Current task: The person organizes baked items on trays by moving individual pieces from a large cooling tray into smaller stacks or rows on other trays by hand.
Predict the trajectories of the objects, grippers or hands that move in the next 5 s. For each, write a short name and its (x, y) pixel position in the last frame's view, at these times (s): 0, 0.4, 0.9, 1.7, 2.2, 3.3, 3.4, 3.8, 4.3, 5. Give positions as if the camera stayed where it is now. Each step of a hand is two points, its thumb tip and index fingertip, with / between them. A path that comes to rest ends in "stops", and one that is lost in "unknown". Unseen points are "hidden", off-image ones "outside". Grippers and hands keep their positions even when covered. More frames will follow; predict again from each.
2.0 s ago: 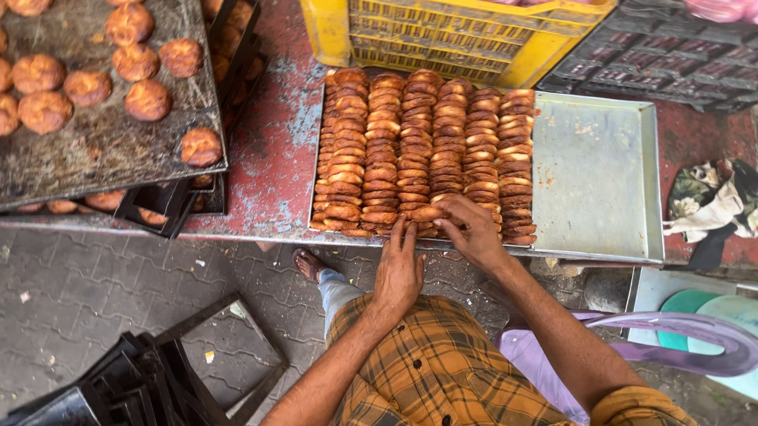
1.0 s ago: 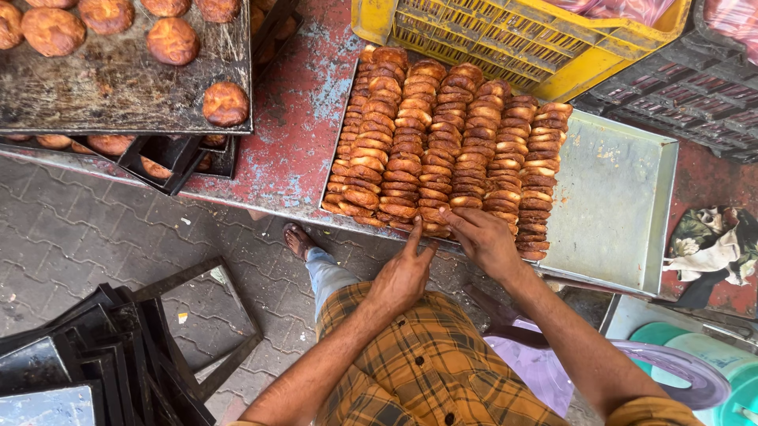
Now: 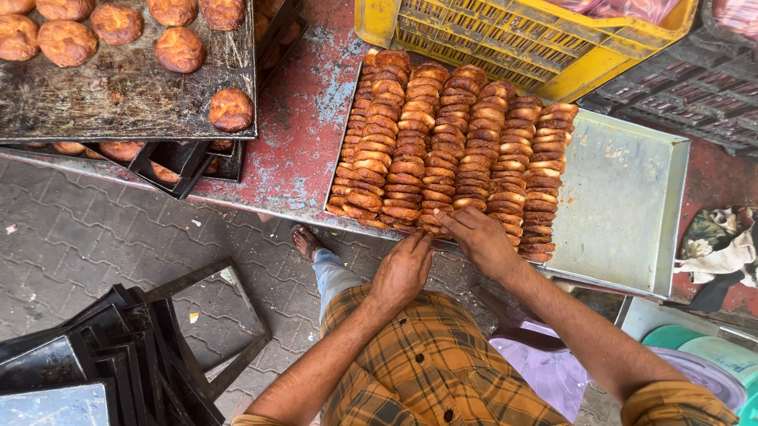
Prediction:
round golden-brown bun: (65, 6) (65, 6) (65, 6) (65, 6) (104, 28) (544, 97) (609, 97) (551, 48) (522, 46) (508, 57)
left hand: (431, 254)/(427, 234) (431, 253)/(427, 237) (416, 262)/(415, 247) (103, 91)/(90, 66) (93, 83)/(62, 64) (470, 114)/(476, 104) (475, 121)/(478, 113) (481, 112)/(492, 80) (485, 104)/(493, 74) (489, 98)/(496, 78)
right hand: (454, 235)/(437, 210) (452, 233)/(436, 210) (506, 193)/(507, 184) (207, 53)/(205, 35) (136, 47)/(94, 7) (533, 115)/(538, 104) (595, 109)/(603, 100) (548, 60)/(552, 40) (520, 56)/(520, 38) (507, 63)/(501, 54)

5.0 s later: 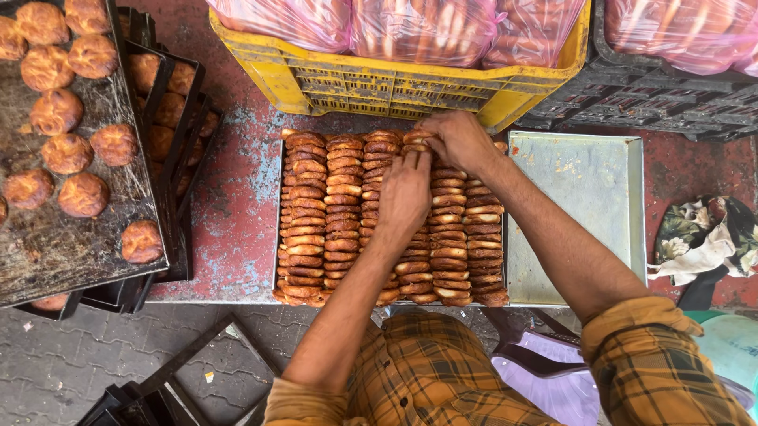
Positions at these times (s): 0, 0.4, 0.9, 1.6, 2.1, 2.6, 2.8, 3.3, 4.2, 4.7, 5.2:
round golden-brown bun: (419, 138) (415, 137) (414, 138) (438, 144) stops
round dark-brown bun: (115, 144) (115, 144) (115, 144) (115, 144) (115, 144) (115, 144) (125, 172) (140, 174) (477, 273) (450, 306) (438, 304)
left hand: (414, 172)/(418, 151) (412, 97)/(404, 131) (412, 96)/(398, 125) (227, 182)/(286, 154) (40, 271)/(35, 247) (65, 241)/(33, 222) (65, 242)/(39, 223) (56, 239)/(21, 222) (428, 305)/(428, 283) (424, 335)/(434, 294) (423, 341)/(437, 305)
right hand: (423, 138)/(416, 130) (423, 132)/(419, 135) (426, 132)/(423, 138) (488, 180)/(488, 165) (298, 178)/(294, 164) (99, 204)/(69, 175) (153, 156)/(141, 132) (188, 193)/(172, 150) (478, 270)/(486, 242) (457, 293)/(450, 275) (442, 298)/(431, 284)

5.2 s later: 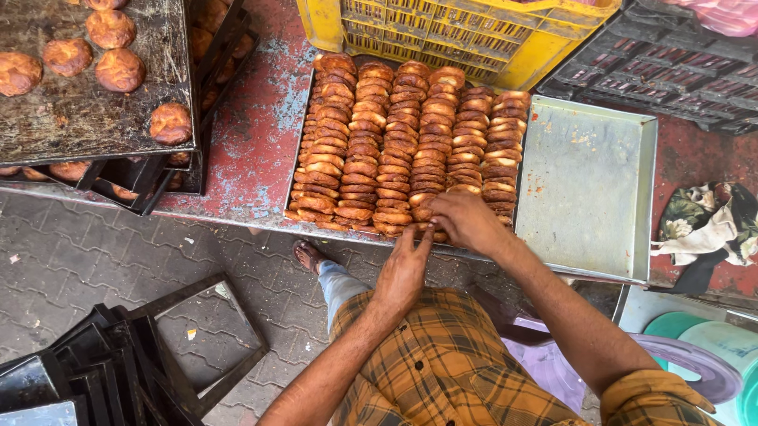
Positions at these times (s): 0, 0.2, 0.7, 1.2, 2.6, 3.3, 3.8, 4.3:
left hand: (409, 263)/(426, 227) (408, 261)/(424, 232) (418, 257)/(425, 233) (426, 255)/(427, 232) (35, 147)/(26, 132) (38, 114)/(4, 105) outside (3, 126)/outside
right hand: (432, 222)/(422, 207) (428, 225)/(424, 212) (430, 225)/(426, 211) (432, 226)/(427, 212) (260, 112)/(253, 96) (14, 40)/outside outside (205, 36)/(188, 2)

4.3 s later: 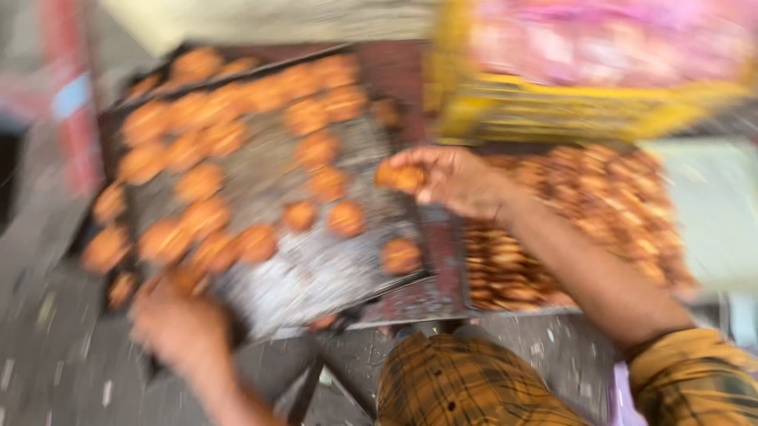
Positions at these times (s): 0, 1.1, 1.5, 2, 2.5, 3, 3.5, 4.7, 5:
round golden-brown bun: (400, 176) (677, 141) (656, 141) (627, 142) (617, 144) stops
left hand: (199, 288)/(167, 277) (664, 198)/(648, 165) (656, 188)/(636, 159) (656, 188)/(630, 162) (596, 144)/(597, 123) (594, 150)/(607, 117) (550, 276)/(535, 257) (345, 310)/(309, 287) (334, 309)/(309, 288)
right hand: (421, 196)/(399, 168) (669, 144)/(661, 129) (656, 148)/(645, 133) (630, 142)/(614, 132) (629, 148)/(616, 135) (641, 154)/(640, 122) (692, 170)/(692, 155) (334, 93)/(327, 89) (306, 142)/(304, 102)

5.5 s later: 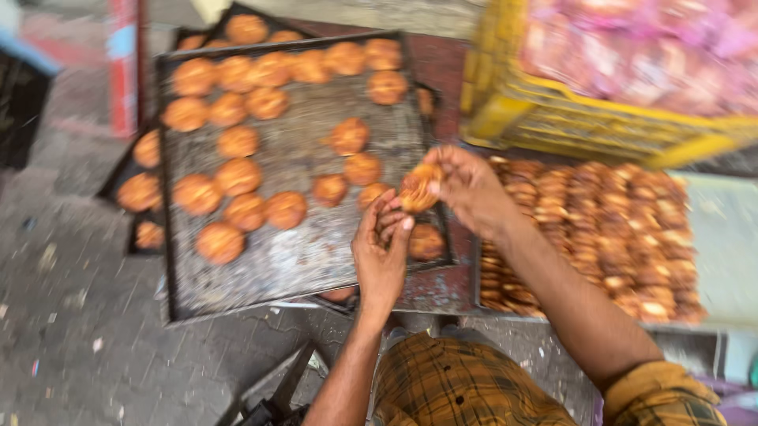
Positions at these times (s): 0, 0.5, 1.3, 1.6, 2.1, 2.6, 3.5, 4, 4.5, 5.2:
round golden-brown bun: (420, 187) (710, 284) (722, 315) (700, 308) (699, 310) (668, 306) (663, 304) stops
left hand: (410, 221)/(393, 194) (674, 311)/(669, 286) (642, 343)/(658, 312) (658, 355)/(665, 316) (657, 354)/(649, 323) (645, 333)/(646, 318) (647, 345)/(641, 329) (637, 322)/(635, 297) (625, 318)/(624, 291) (600, 317)/(621, 291)
right hand: (429, 187)/(424, 162) (695, 299)/(702, 269) (715, 324)/(707, 302) (696, 318)/(689, 294) (696, 322)/(695, 296) (684, 323)/(677, 297) (742, 310)/(739, 296) (682, 323)/(681, 307) (679, 324)/(681, 308) (676, 321)/(680, 307)

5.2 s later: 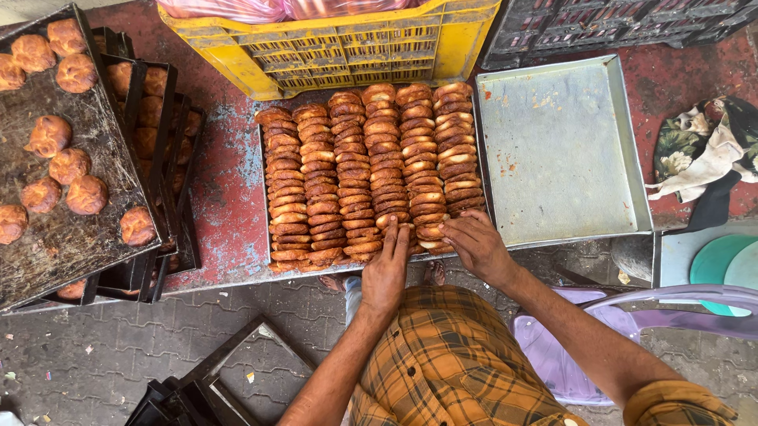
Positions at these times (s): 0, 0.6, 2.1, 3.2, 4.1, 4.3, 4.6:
left hand: (393, 255)/(401, 226) (389, 256)/(400, 227) (386, 249)/(400, 241) (414, 258)/(408, 233) (164, 303)/(148, 288) (66, 302)/(47, 288) (47, 254)/(31, 242)
right hand: (447, 241)/(440, 229) (447, 242)/(440, 227) (444, 245)/(437, 227) (460, 230)/(464, 209) (297, 186)/(296, 176) (167, 213)/(158, 198) (80, 140)/(72, 135)

